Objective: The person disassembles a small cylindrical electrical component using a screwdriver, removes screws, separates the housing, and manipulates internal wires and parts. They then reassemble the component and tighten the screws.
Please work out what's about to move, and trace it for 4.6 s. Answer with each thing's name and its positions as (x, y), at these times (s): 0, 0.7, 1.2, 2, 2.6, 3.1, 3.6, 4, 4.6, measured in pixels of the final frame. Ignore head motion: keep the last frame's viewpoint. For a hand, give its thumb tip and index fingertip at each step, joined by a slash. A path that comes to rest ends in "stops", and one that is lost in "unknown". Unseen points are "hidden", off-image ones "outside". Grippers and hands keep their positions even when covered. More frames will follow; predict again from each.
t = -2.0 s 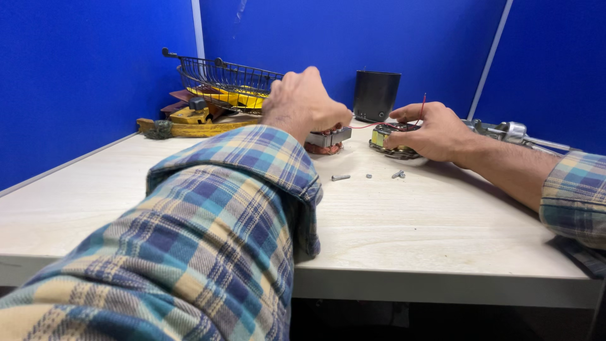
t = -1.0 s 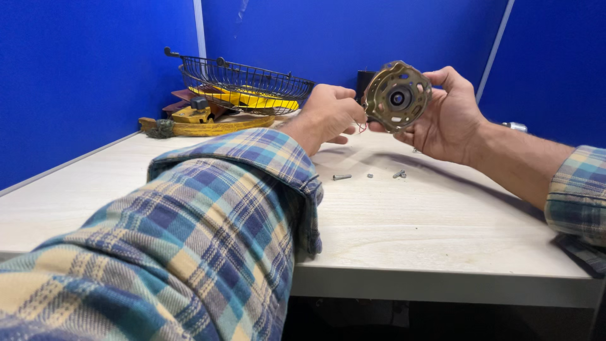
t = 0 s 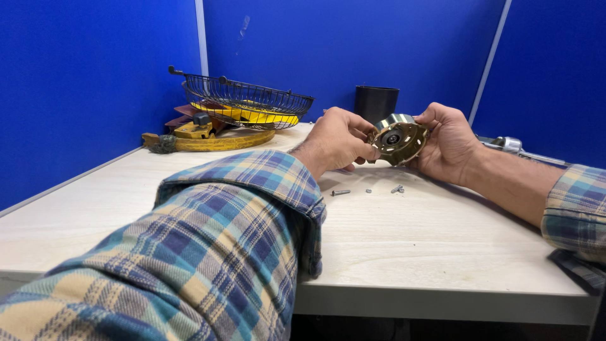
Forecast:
brass-coloured motor end cap with bearing: (398, 139) (369, 130) (334, 146) (317, 143) (298, 141) stops
silver bolt: (341, 192) (341, 192) (341, 192) (341, 190) (370, 152) (370, 149) (372, 145) stops
small silver nut: (368, 190) (368, 190) (368, 190) (368, 190) (374, 147) stops
left hand: (375, 154)/(374, 133) (351, 124)/(350, 104) (321, 124)/(307, 127) (338, 193)/(329, 186) (372, 156)/(371, 156) (371, 153)/(369, 157) (373, 147)/(372, 149) stops
right hand: (417, 118)/(408, 116) (381, 158)/(385, 145) (382, 151)/(378, 146) (386, 190)/(384, 188) (375, 144)/(373, 152) (378, 137)/(374, 145) stops

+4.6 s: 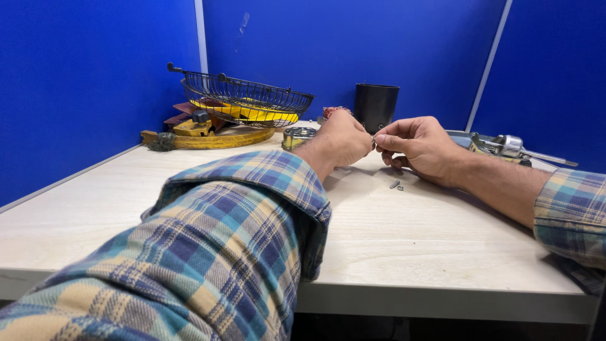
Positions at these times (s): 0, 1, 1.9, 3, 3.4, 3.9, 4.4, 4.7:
silver bolt: (395, 185) (395, 185) hidden (388, 140) hidden hidden hidden hidden
left hand: (370, 147)/(369, 145) (337, 124)/(330, 123) (379, 175)/(386, 175) (386, 136)/(385, 135) (381, 126)/(381, 126) (382, 134)/(385, 134) (389, 125)/(380, 136) (383, 126)/(382, 145)
right hand: (378, 138)/(375, 143) (397, 165)/(397, 168) (398, 160)/(399, 163) (388, 123)/(384, 141) (389, 129)/(383, 132) (390, 127)/(385, 133) (391, 124)/(385, 141) (389, 126)/(384, 140)

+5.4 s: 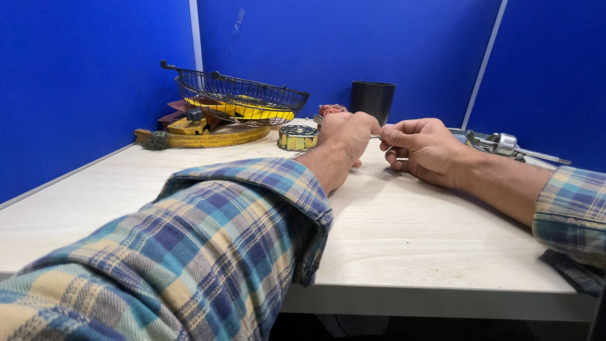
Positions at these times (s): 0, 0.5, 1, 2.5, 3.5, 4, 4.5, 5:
small bent metal bracket: hidden hidden hidden (364, 161) (373, 152) (372, 142) stops
thin metal screw: hidden hidden hidden hidden (403, 154) (386, 142) (388, 142) (383, 154)
left hand: (377, 126)/(374, 132) (377, 136)/(376, 140) (320, 138)/(307, 127) (362, 155)/(347, 141) (376, 162)/(364, 153) (380, 147)/(365, 143) (382, 149)/(369, 145) (383, 153)/(368, 147)
right hand: (384, 128)/(382, 138) (386, 127)/(384, 136) (380, 132)/(376, 141) (443, 123)/(439, 120) (411, 152)/(402, 143) (390, 142)/(384, 141) (391, 138)/(386, 139) (388, 149)/(383, 150)

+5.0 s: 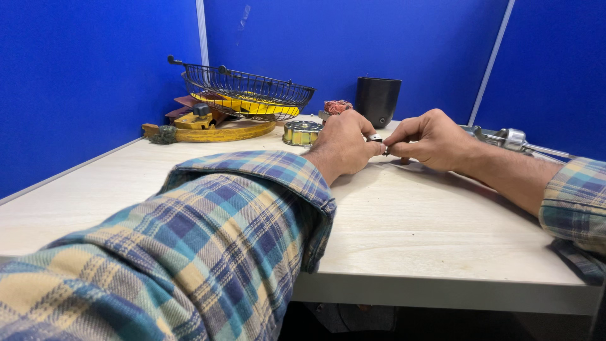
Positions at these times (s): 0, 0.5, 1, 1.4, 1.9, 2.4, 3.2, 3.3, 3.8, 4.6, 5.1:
small bent metal bracket: (377, 142) (371, 138) (368, 155) (379, 145) (378, 144) (378, 138) (377, 130) (376, 125) (335, 132) (278, 143) (274, 144)
left hand: (386, 151)/(371, 144) (380, 146)/(367, 144) (374, 141)/(367, 141) (379, 150)/(367, 143) (390, 152)/(375, 146) (381, 150)/(374, 139) (382, 140)/(375, 132) (382, 135)/(375, 129) (330, 137)/(323, 125) (271, 122)/(259, 128) (279, 99)/(280, 104)
right hand: (392, 147)/(386, 148) (434, 119)/(429, 115) (482, 163)/(473, 161) (446, 131)/(444, 130) (401, 138)/(396, 136) (397, 145)/(389, 139) (388, 140)/(385, 139) (386, 142)/(386, 141) (407, 154)/(410, 147) (399, 156)/(403, 154) (458, 141)/(471, 115)

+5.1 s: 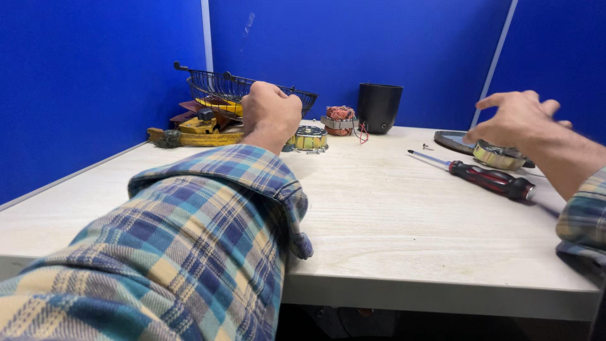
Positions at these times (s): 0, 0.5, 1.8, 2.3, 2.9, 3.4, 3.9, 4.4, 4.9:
brass-coloured motor housing cup: (499, 155) (457, 151) (398, 140) (367, 135) (368, 139) (356, 128) (370, 121) (377, 136) (378, 129)
silver rotor with shaft: hidden hidden (427, 131) (461, 78) (413, 105) (393, 113) (399, 145) (402, 146) (396, 142)
left hand: (287, 103)/(288, 108) (365, 139)/(361, 140) (379, 120)/(386, 125) (358, 128)/(354, 125) (366, 141)/(359, 120) (358, 135)/(339, 102) (375, 141)/(368, 97) (389, 123)/(362, 99) (389, 121)/(370, 99)
right hand: (467, 144)/(481, 117) (453, 161)/(463, 150) (406, 160)/(421, 131) (465, 79)/(466, 65) (413, 104)/(419, 89) (392, 125)/(399, 103) (382, 155)/(383, 137) (385, 145)/(384, 153) (397, 142)/(388, 141)

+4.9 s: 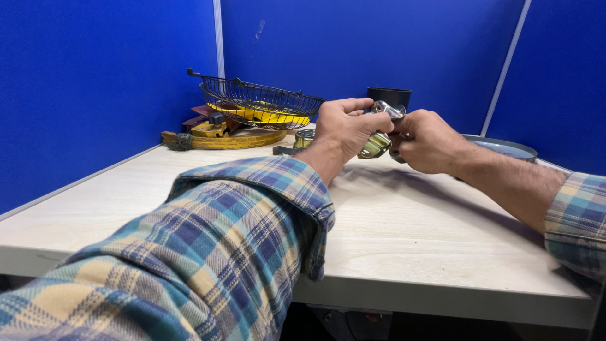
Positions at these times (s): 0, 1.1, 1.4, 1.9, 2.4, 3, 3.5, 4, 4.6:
brass-coloured motor housing cup: (379, 132) (366, 132) (369, 137) (382, 137) (379, 137) (385, 138) (382, 136) (374, 146) (366, 143)
silver rotor with shaft: (398, 144) (388, 122) (385, 127) (386, 137) (383, 135) (386, 136) (384, 134) (378, 146) (372, 144)
left hand: (390, 123)/(372, 102) (354, 105)/(374, 124) (358, 105)/(364, 119) (395, 130)/(363, 109) (389, 130)/(357, 110) (393, 130)/(361, 112) (391, 125)/(360, 112) (380, 162)/(364, 118) (380, 163)/(357, 115)
right hand: (398, 145)/(390, 143) (408, 111)/(407, 110) (402, 116)/(404, 117) (404, 120)/(399, 126) (398, 121)/(390, 125) (410, 114)/(400, 124) (406, 113)/(400, 127) (397, 132)/(391, 139) (403, 141)/(410, 130)

